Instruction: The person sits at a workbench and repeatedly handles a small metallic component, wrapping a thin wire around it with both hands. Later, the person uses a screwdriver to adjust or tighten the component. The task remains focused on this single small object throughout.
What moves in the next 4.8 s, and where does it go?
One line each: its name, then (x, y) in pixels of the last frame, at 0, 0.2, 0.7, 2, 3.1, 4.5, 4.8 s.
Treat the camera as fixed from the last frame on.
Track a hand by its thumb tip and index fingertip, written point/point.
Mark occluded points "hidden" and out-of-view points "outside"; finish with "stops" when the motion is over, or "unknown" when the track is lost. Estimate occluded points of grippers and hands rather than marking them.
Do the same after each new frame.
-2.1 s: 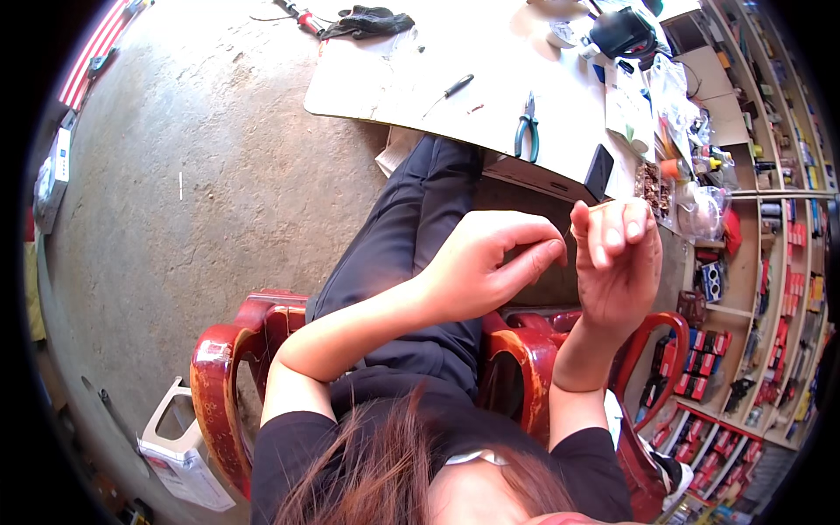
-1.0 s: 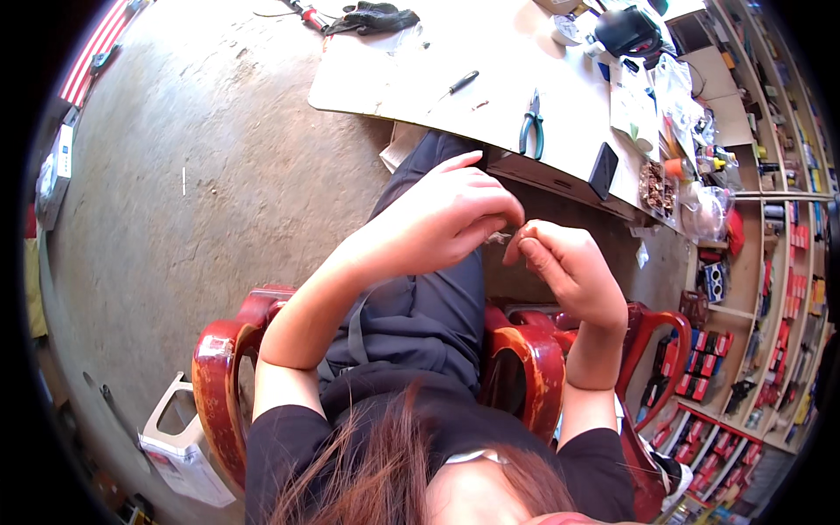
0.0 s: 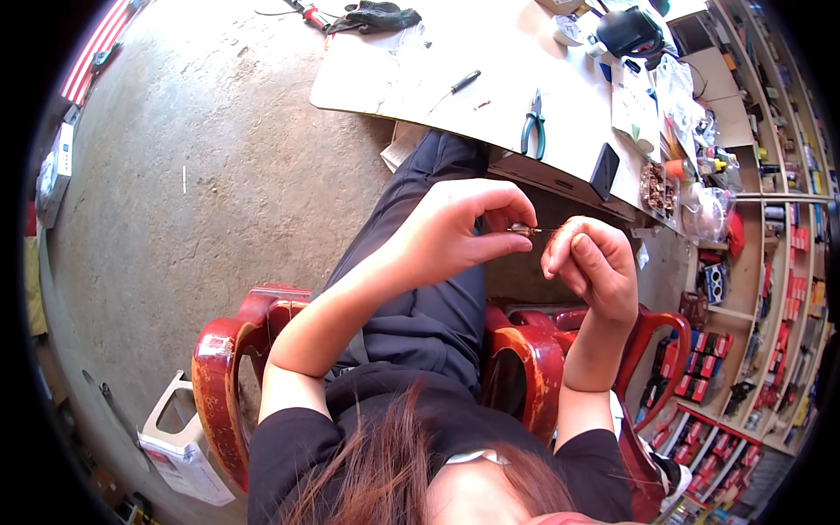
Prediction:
small metal motor rotor: (521, 231) (527, 225) (526, 216) (529, 217) (417, 224) hidden hidden
thin copper wire: (554, 239) (553, 240) (555, 240) (556, 257) (601, 226) (547, 252) (557, 232)
left hand: (521, 244)/(525, 222) (525, 239)/(526, 217) (521, 230)/(527, 209) (528, 235)/(532, 218) (525, 263)/(532, 261) (498, 273)/(503, 269) (502, 270)/(505, 265)
right hand: (577, 234)/(550, 260) (574, 239)/(550, 267) (570, 251)/(547, 275) (564, 276)/(543, 296) (617, 219)/(586, 240) (609, 236)/(527, 282) (652, 269)/(530, 207)

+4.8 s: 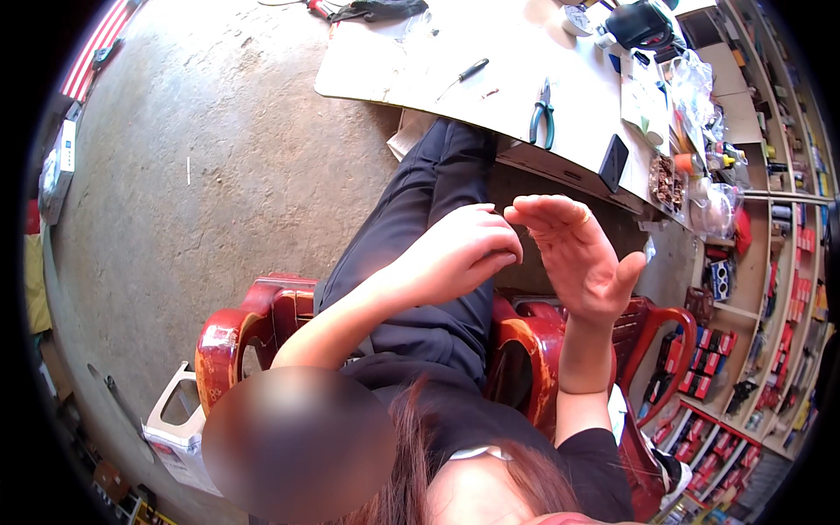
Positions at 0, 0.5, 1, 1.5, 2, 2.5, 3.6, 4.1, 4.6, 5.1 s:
small metal motor rotor: hidden (511, 227) (514, 220) (518, 222) hidden hidden (496, 234) (485, 202) (505, 233) (431, 219)
thin copper wire: (567, 223) (609, 228) (564, 215) (567, 218) (571, 221) (521, 239) (589, 208) (570, 207) (552, 208) (559, 211)
left hand: (510, 261)/(514, 256) (508, 240)/(526, 224) (507, 234)/(520, 212) (511, 229)/(523, 211) (516, 237)/(523, 232) (508, 231)/(514, 227) (513, 248)/(522, 239) (500, 215)/(510, 202) (506, 250)/(519, 218) (519, 260)/(532, 230)
right hand: (663, 264)/(540, 198) (632, 287)/(590, 186) (538, 226)/(529, 190) (538, 218)/(534, 197) (540, 218)/(537, 195) (515, 263)/(525, 258) (568, 253)/(548, 172) (537, 219)/(543, 210) (527, 228)/(536, 226) (533, 232)/(543, 229)

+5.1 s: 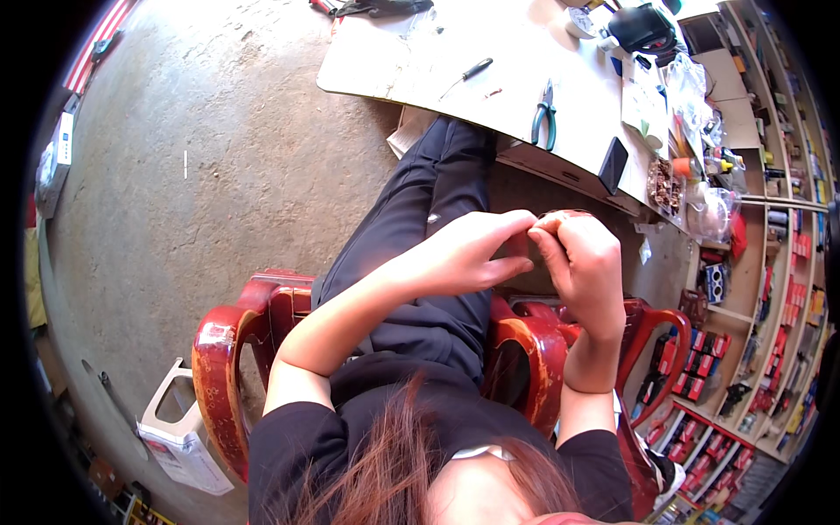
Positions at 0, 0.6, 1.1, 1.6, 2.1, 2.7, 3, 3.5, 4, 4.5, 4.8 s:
small metal motor rotor: (433, 218) (422, 214) hidden hidden hidden (523, 213) (520, 212) (488, 211) (454, 211) (421, 211) (433, 194)
thin copper wire: (562, 213) (607, 223) (583, 239) (546, 240) (565, 212) (556, 218) (564, 214) (561, 217) (563, 209) (594, 223) (548, 209)
left hand: (521, 261)/(534, 231) (538, 256)/(535, 259) (530, 265)/(531, 259) (512, 241)/(514, 237) (510, 244)/(517, 238) (512, 231)/(524, 208) (516, 232)/(530, 205) (526, 249)/(534, 208) (519, 229)/(523, 219) (526, 238)/(526, 240) (515, 239)/(516, 230)
right hand: (536, 233)/(546, 230) (659, 313)/(593, 195) (682, 273)/(571, 239) (632, 225)/(537, 254) (644, 232)/(551, 169) (535, 219)/(529, 184) (535, 216)/(534, 189) (530, 218)/(532, 190) (527, 227)/(531, 196) (674, 311)/(558, 193) (543, 255)/(526, 232)

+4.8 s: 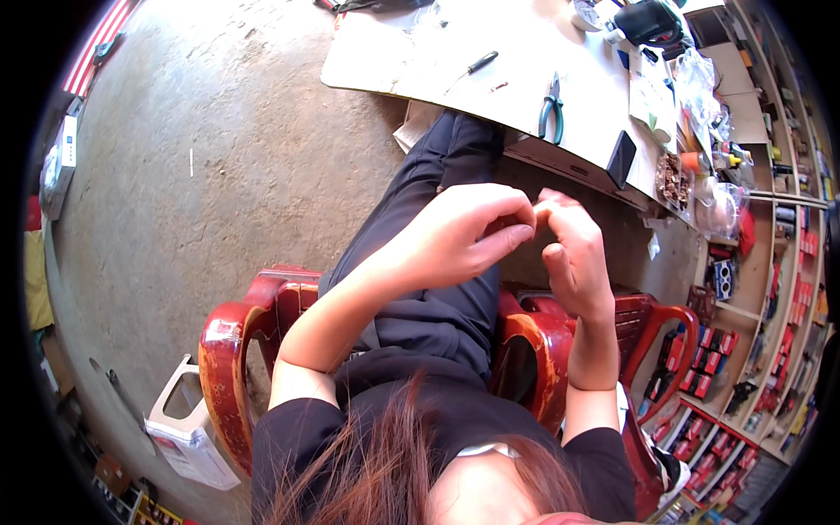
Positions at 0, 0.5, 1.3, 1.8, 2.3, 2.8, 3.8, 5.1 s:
small metal motor rotor: (440, 189) hidden hidden hidden hidden hidden hidden (517, 212)
thin copper wire: (556, 205) (554, 207) (567, 244) (560, 251) (538, 243) (556, 245) (577, 223) (564, 221)
left hand: (523, 235)/(524, 226) (521, 230)/(524, 229) (534, 222)/(523, 249) (531, 220)/(522, 254) (528, 213)/(522, 243) (534, 231)/(528, 250) (513, 242)/(519, 234) (522, 231)/(526, 206)
right hand: (551, 252)/(534, 228) (554, 257)/(537, 230) (682, 239)/(581, 258) (664, 228)/(583, 282) (563, 240)/(542, 263) (626, 219)/(556, 270) (692, 234)/(599, 232) (542, 218)/(531, 184)

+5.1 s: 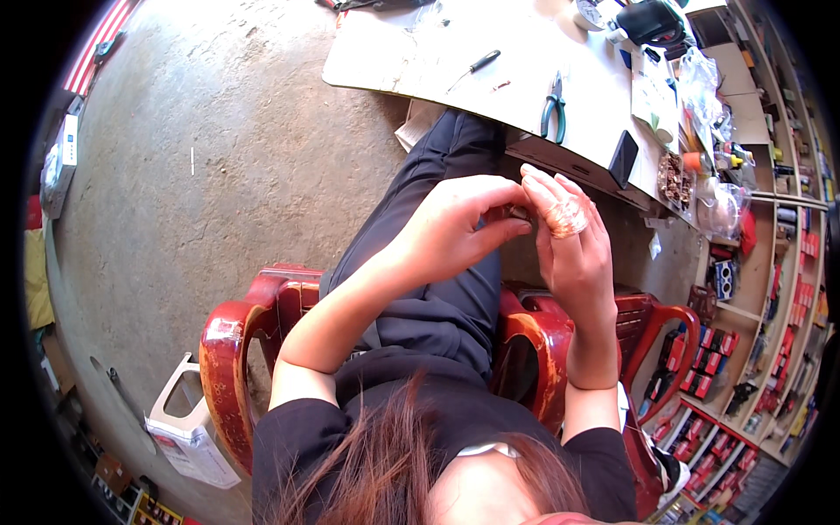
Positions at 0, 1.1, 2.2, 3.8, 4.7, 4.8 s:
small metal motor rotor: (518, 211) hidden (437, 202) (423, 225) (434, 197) (435, 207)
thin copper wire: (566, 220) (588, 208) (554, 257) (599, 195) (603, 203) (604, 186)
left hand: (524, 230)/(528, 206) (528, 240)/(522, 233) (535, 231)/(525, 251) (536, 228)/(522, 255) stops
right hand: (544, 217)/(533, 183) (537, 225)/(553, 189) (609, 259)/(565, 286) (670, 260)/(582, 157) (685, 241)/(593, 164) (676, 244)/(584, 150)

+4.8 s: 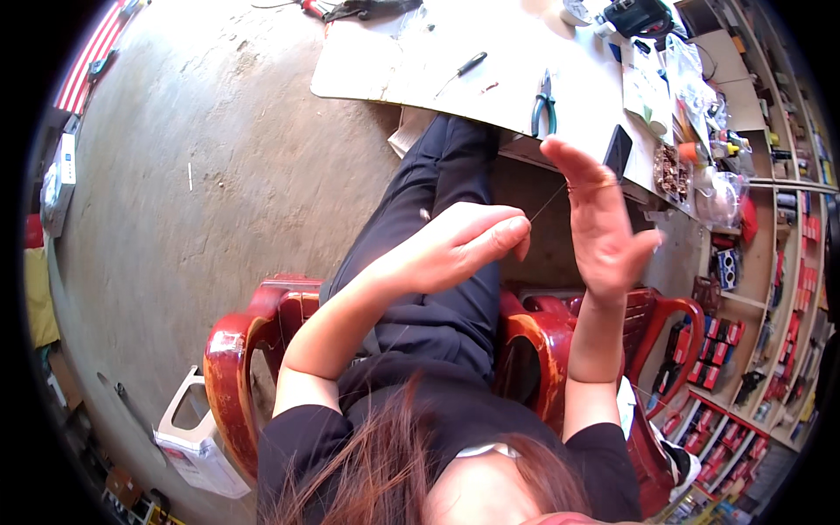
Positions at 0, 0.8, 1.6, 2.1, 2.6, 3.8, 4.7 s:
thin copper wire: (592, 184) (538, 246) (587, 192) (578, 219) (583, 225) (586, 186) (565, 210)
left hand: (529, 225)/(512, 256) (520, 216)/(512, 251) (528, 237)/(514, 264) (529, 229)/(515, 263) (527, 227)/(512, 262) (532, 231)/(515, 264) (524, 250)/(516, 250)
right hand: (669, 240)/(571, 148) (603, 228)/(536, 273) (675, 249)/(572, 151) (682, 233)/(573, 195) (683, 219)/(600, 229) (670, 232)/(573, 141) (617, 270)/(519, 189)

